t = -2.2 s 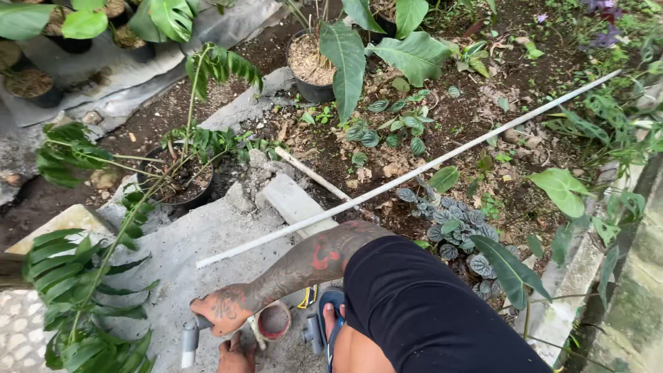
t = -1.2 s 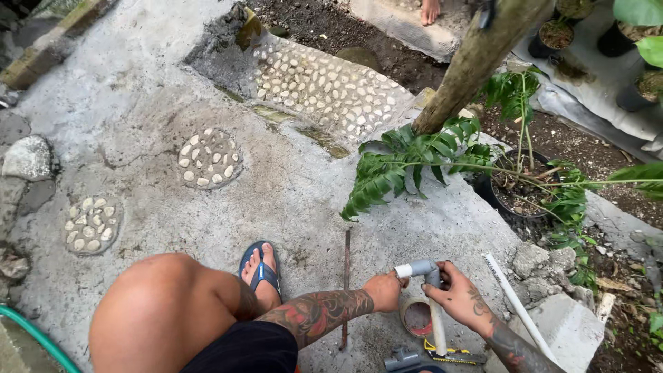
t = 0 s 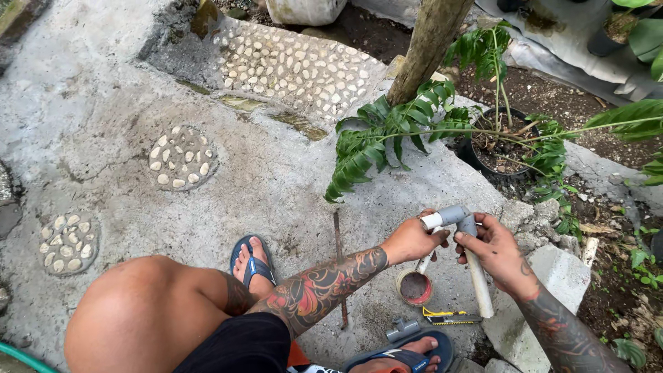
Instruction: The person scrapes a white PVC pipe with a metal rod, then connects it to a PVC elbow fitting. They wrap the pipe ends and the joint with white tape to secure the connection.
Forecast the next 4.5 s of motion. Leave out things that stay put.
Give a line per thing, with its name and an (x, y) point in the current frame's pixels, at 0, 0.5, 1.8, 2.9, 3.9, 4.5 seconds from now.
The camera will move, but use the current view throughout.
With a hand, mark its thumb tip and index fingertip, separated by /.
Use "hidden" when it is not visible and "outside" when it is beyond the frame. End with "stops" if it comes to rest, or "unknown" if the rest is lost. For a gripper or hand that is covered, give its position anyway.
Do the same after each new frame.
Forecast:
grey PVC elbow fitting with white pipe attached: (468, 234) (532, 223) (531, 228) (505, 241) (502, 183) (463, 216)
short white PVC pipe piece: (425, 259) (447, 222) (455, 228) (428, 242) (429, 228) (487, 243)
left hand: (448, 234)/(446, 220) (459, 236)/(462, 202) (476, 238)/(473, 219) (456, 218)/(460, 208) (436, 184)/(457, 190) (428, 248)/(422, 204)
right hand: (460, 235)/(462, 220) (522, 226)/(517, 223) (530, 234)/(516, 224) (487, 218)/(475, 234) (495, 227)/(535, 191) (468, 245)/(468, 250)

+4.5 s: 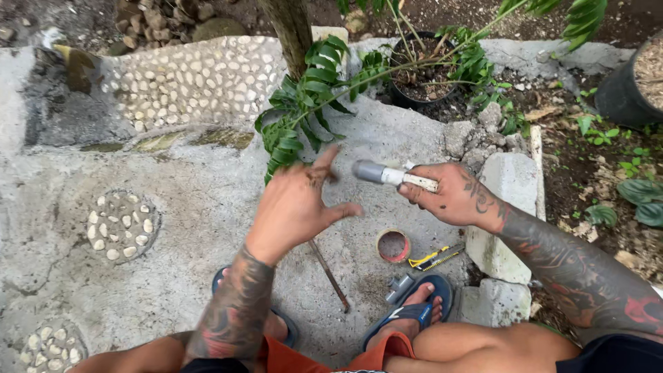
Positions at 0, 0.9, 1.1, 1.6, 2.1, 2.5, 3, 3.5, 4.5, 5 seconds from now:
grey PVC elbow fitting with white pipe attached: (373, 173) (347, 197) (327, 220) (336, 213) (341, 193) (339, 238) (381, 266) stops
short white PVC pipe piece: (420, 182) (392, 172) (356, 170) (360, 156) (357, 125) (354, 194) (349, 176) (360, 155) (354, 157) (343, 159)
roll of white tape with red core: (393, 246) (393, 246) (391, 248) (387, 246) (404, 174) (415, 182) (416, 173) (402, 176) (414, 150) (396, 143)
left hand: (360, 215)/(340, 174) (365, 200)/(363, 180) (343, 193)/(338, 180) (351, 183)/(349, 171) (346, 156)/(349, 142) (367, 202)/(370, 207) (366, 179)/(369, 180) (408, 221)/(387, 149) (380, 161)/(373, 162) (388, 171)/(365, 166)
right hand: (402, 193)/(407, 196) (409, 183)/(405, 177) (400, 262)/(397, 252) (400, 252)/(395, 242) (426, 203)/(412, 167) (433, 165)/(415, 167) (439, 154)/(411, 158) (444, 165)/(407, 153) (440, 172)/(429, 143) (414, 182)/(410, 156)

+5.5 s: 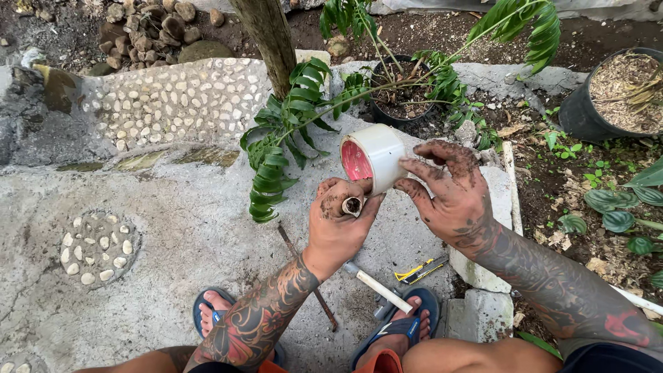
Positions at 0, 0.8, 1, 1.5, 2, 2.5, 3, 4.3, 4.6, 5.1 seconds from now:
short white PVC pipe piece: (352, 205) (364, 173) (361, 179) (390, 180) (391, 184) (357, 171) (373, 180) (376, 184) (376, 174) (389, 177)
roll of white tape with red core: (373, 160) (388, 185) (400, 209) (402, 204) (402, 212) (388, 182) (401, 179) (413, 171) stops
left hand: (379, 199)/(365, 197) (387, 192)/(367, 162) (383, 209)/(362, 155) (412, 232)/(385, 162) (392, 194)/(389, 177) (370, 168)/(352, 176) (393, 211)/(368, 167) (387, 203)/(370, 181) (374, 187)/(369, 176) (371, 191)/(369, 189)
right hand: (401, 185)/(406, 165) (413, 190)/(406, 186) (425, 194)/(410, 187) (411, 184)/(409, 180) (405, 183)/(414, 162) (391, 190)/(390, 180) (401, 180)/(401, 176) (397, 188)/(414, 187) (398, 188)/(410, 163) (404, 188)/(413, 177)

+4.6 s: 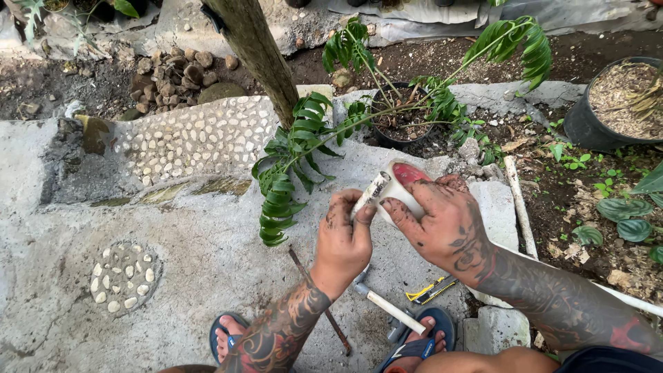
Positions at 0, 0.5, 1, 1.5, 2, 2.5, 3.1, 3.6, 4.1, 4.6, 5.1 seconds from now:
short white PVC pipe piece: (371, 194) (384, 196) (374, 193) (380, 207) (376, 210) (382, 198) (381, 208) (384, 216) (368, 187) (385, 191) (372, 189)
left hand: (370, 206)/(364, 196) (368, 210)/(366, 208) (368, 205)/(362, 188) (372, 205)/(369, 205) (371, 219)/(366, 200) (379, 214)/(373, 190) (390, 236)/(372, 195) (363, 198)/(373, 196) (369, 195)/(363, 184) (376, 200)/(378, 209) (364, 198)/(362, 190)
right hand: (389, 206)/(398, 182) (395, 205)/(404, 195) (387, 211)/(401, 198) (390, 218)/(398, 203) (397, 216)/(401, 195) (399, 211)/(406, 197) (405, 208)/(411, 193) (391, 228)/(399, 204) (391, 215)/(399, 186) (398, 204)/(403, 201) (386, 215)/(394, 199)

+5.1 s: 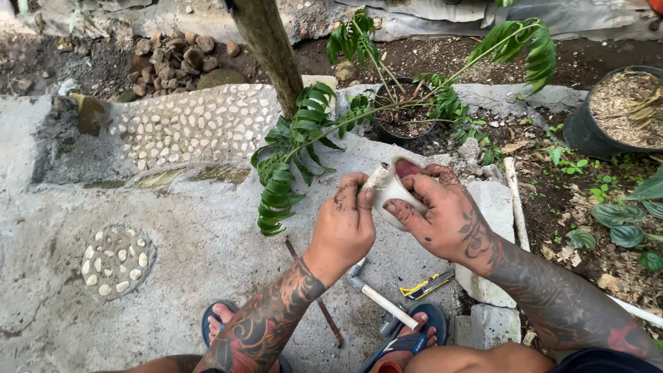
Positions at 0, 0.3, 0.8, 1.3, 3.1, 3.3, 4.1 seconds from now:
short white PVC pipe piece: (376, 181) (384, 193) (377, 188) (385, 200) hidden hidden (357, 163)
roll of white tape with red core: (399, 186) (402, 185) (408, 182) (400, 191) (474, 276) (455, 253) (407, 195)
left hand: (368, 190)/(366, 182) (370, 198)/(370, 194) (376, 198)/(371, 186) (375, 210)/(366, 199) (307, 362)/(344, 357) (298, 319)/(340, 307) (373, 167)/(366, 167)
right hand: (390, 207)/(398, 192) (398, 205)/(406, 191) (397, 208)/(405, 189) (400, 207)/(400, 197) (406, 266)/(425, 233) unknown

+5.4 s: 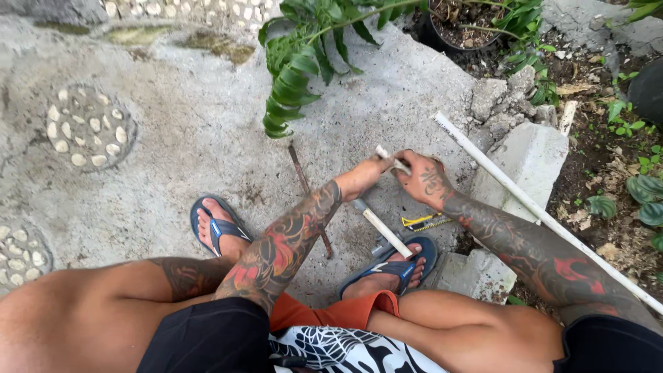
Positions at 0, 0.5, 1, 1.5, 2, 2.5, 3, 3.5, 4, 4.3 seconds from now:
grey PVC elbow fitting with white pipe attached: (371, 216) (369, 204) (347, 190) (358, 194) (365, 170) (394, 167) (368, 140) (411, 121) (421, 99) (410, 124)
short white PVC pipe piece: (392, 160) (394, 172) (393, 162) (424, 151) (397, 79) (412, 135) (418, 32) (475, 48) (465, 68) (461, 60)
roll of white tape with red core: hidden hidden hidden (429, 162) (419, 169) (426, 168) (424, 130) (447, 125) (453, 123) (456, 121)
left hand: (404, 153)/(406, 155) (377, 187)/(376, 171) (377, 177)/(382, 156) (396, 169)/(398, 146) (359, 113)/(376, 101) (372, 145)/(394, 124) (366, 90)/(361, 54) (420, 142)/(426, 82) (425, 144)/(425, 113) (428, 138)/(428, 114)
right hand: (393, 171)/(398, 156) (410, 179)/(405, 168) (409, 175)/(402, 156) (420, 160)/(423, 125) (398, 181)/(421, 168) (407, 194)/(422, 174) (429, 174)/(433, 151) (435, 171)/(459, 141) (431, 166)/(456, 135) (426, 165)/(450, 141)

